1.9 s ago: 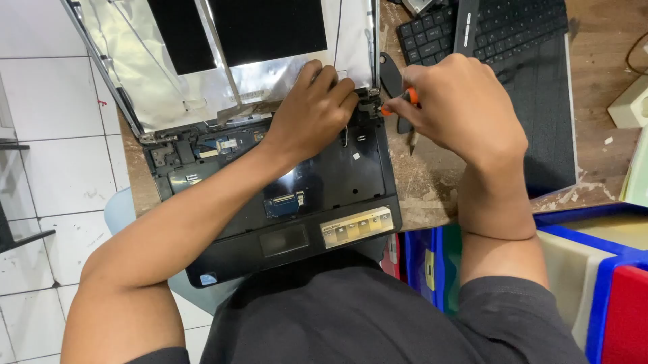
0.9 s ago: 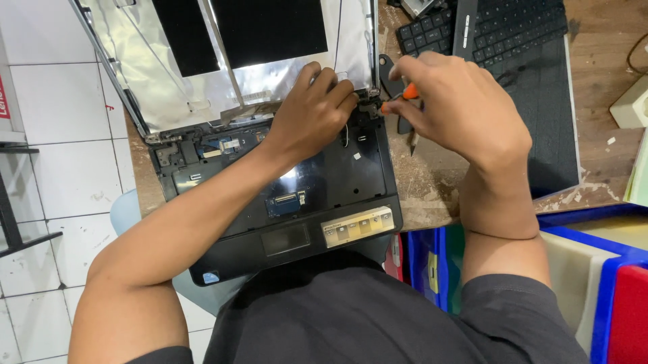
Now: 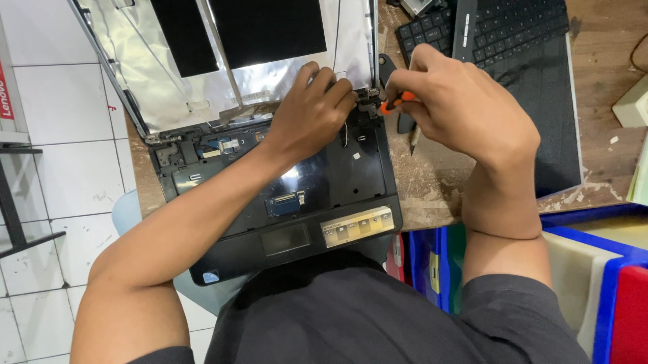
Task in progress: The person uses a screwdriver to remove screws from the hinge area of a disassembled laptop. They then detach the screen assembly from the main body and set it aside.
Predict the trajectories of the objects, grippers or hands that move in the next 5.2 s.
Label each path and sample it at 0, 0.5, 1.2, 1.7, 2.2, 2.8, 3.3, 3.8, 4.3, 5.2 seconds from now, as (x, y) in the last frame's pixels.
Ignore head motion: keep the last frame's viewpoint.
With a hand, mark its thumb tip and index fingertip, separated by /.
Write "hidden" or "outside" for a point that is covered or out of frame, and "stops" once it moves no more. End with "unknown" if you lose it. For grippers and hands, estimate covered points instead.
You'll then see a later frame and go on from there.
orange and black screwdriver: (400, 100) (399, 98) (406, 99) (408, 97) (407, 96) (402, 94) (413, 82) (409, 86) (392, 94) (403, 86)
left hand: (346, 92)/(344, 96) (345, 92)/(344, 99) (347, 92)/(345, 95) (342, 92)/(344, 99) (343, 89)/(345, 97) (354, 99)/(344, 100) (364, 122)/(361, 94) (368, 112)/(356, 98) (356, 96)/(363, 90) (351, 106)/(350, 96)
right hand: (405, 99)/(408, 94) (399, 108)/(405, 82) (394, 98)/(438, 102) (401, 100)/(419, 95) (413, 103)/(417, 87) (391, 108)/(404, 73) (413, 83)/(421, 71) (411, 90)/(419, 75) (403, 91)/(404, 83) (407, 87)/(413, 79)

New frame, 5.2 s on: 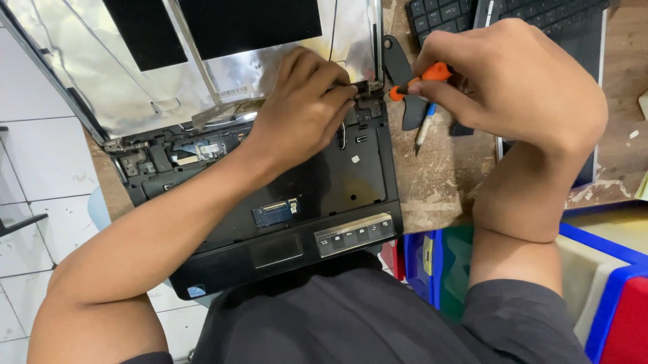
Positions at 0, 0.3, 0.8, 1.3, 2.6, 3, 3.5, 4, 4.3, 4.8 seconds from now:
orange and black screwdriver: (416, 84) (416, 85) (415, 85) (417, 88) (424, 91) (431, 84) (428, 108) (427, 107) (424, 106) (417, 95)
left hand: (352, 104)/(351, 91) (357, 101)/(352, 96) (354, 92)/(352, 90) (354, 91)/(350, 92) (354, 87)/(348, 90) (368, 104)/(362, 83) (363, 133)/(356, 102) (367, 143)/(355, 107) (364, 136)/(352, 106) (356, 115)/(349, 91)
right hand: (421, 85)/(429, 76) (419, 90)/(430, 77) (420, 87)/(433, 80) (421, 88)/(432, 86) (417, 90)/(434, 94) (462, 95)/(440, 77) (481, 92)/(448, 122) (479, 84)/(449, 124) (471, 86)/(444, 121) (465, 84)/(437, 111)

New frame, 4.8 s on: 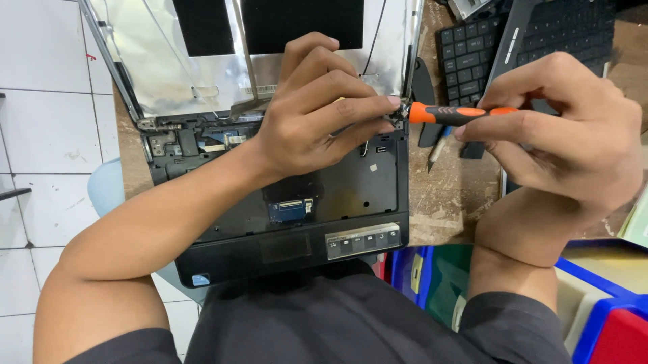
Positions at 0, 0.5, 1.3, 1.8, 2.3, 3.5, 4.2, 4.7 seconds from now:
orange and black screwdriver: (448, 115) (445, 116) (478, 111) (466, 109) (456, 107) (191, 136) (183, 139) (156, 140)
right hand: (494, 111)/(465, 132) (494, 112)/(460, 130) (495, 133)/(497, 110) unknown

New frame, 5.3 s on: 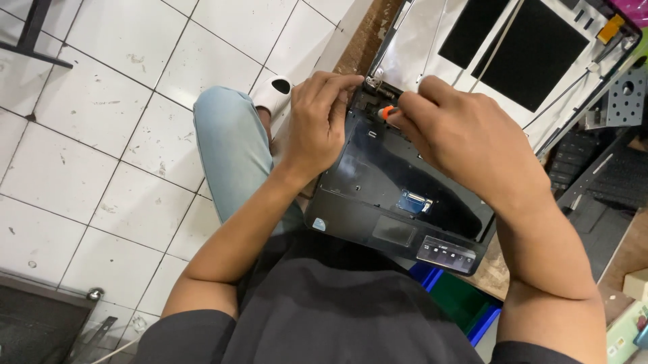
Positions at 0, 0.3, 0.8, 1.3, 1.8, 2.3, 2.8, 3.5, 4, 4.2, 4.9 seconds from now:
orange and black screwdriver: (398, 113) (416, 102) (413, 110) (411, 113) (401, 116) (400, 116) (404, 114) (402, 111) (405, 109) (405, 114) (594, 139)
left hand: (343, 93)/(361, 81) (343, 95)/(361, 81) (343, 94)/(361, 82) (348, 98)/(361, 86) (367, 113)/(368, 93) (370, 119)/(371, 95) (369, 119)/(371, 95) (369, 118)/(373, 98) (370, 118)/(372, 97) (370, 118)/(372, 98) (420, 116)/(423, 98)
right hand: (393, 118)/(421, 118) (388, 113)/(447, 109) (398, 114)/(450, 126) (398, 116)/(442, 119) (403, 122)/(428, 121) (403, 122)/(418, 114) (397, 122)/(428, 115) (396, 127)/(410, 96) (396, 128)/(411, 78) (399, 122)/(429, 118) (590, 142)/(622, 136)

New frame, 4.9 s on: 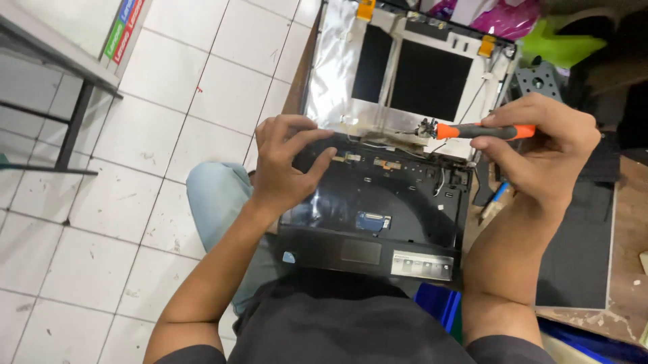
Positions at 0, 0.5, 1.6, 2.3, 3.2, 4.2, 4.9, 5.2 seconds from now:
orange and black screwdriver: (471, 131) (612, 130) (575, 156) (576, 157) (631, 171) (613, 173) (637, 181) (565, 184)
left hand: (335, 148)/(331, 135) (554, 139)/(588, 73) (587, 137)/(616, 118) (605, 121)/(622, 123) (573, 105)/(549, 123) (609, 84)/(566, 90) (581, 102)/(585, 67) (462, 143)/(483, 157)
right hand: (469, 135)/(489, 124) (624, 137)/(641, 124) (590, 168)/(623, 157) (591, 173)/(620, 166) (642, 192)/outside (618, 208)/outside outside (551, 180)/(609, 167)

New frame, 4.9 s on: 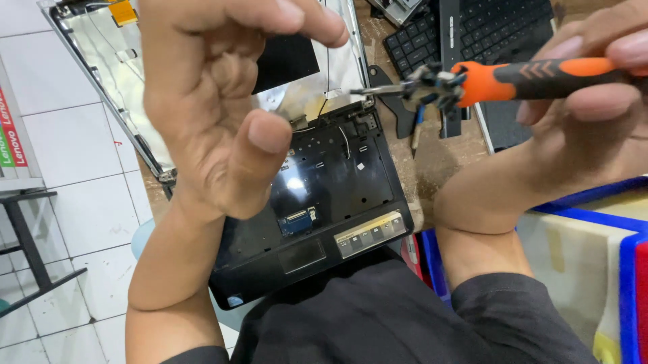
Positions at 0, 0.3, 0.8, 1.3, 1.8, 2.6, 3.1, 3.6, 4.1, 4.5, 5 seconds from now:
orange and black screwdriver: (516, 81) (459, 102) (424, 102) (412, 104) (407, 113) (407, 112) (408, 111) (405, 116) (404, 120) (401, 114) (411, 109)
left hand: (267, 116)/(279, 27) (340, 99)/(373, 100) (346, 120)/(358, 126) (347, 125)/(362, 126) (373, 106)/(377, 107) (402, 133)/(396, 120) (395, 127)/(396, 120) (365, 103)/(368, 85) (365, 118)/(358, 105) (364, 115)/(359, 107) (364, 110)/(368, 96)
right hand: (600, 78)/(607, 48) (444, 102)/(495, 60) (423, 99)/(438, 70) (416, 100)/(425, 80) (389, 123)/(428, 114) (391, 93)/(433, 119) (407, 118)/(430, 120) (405, 122)/(412, 113) (403, 121)/(413, 113) (400, 111)/(410, 110) (416, 93)/(431, 98)

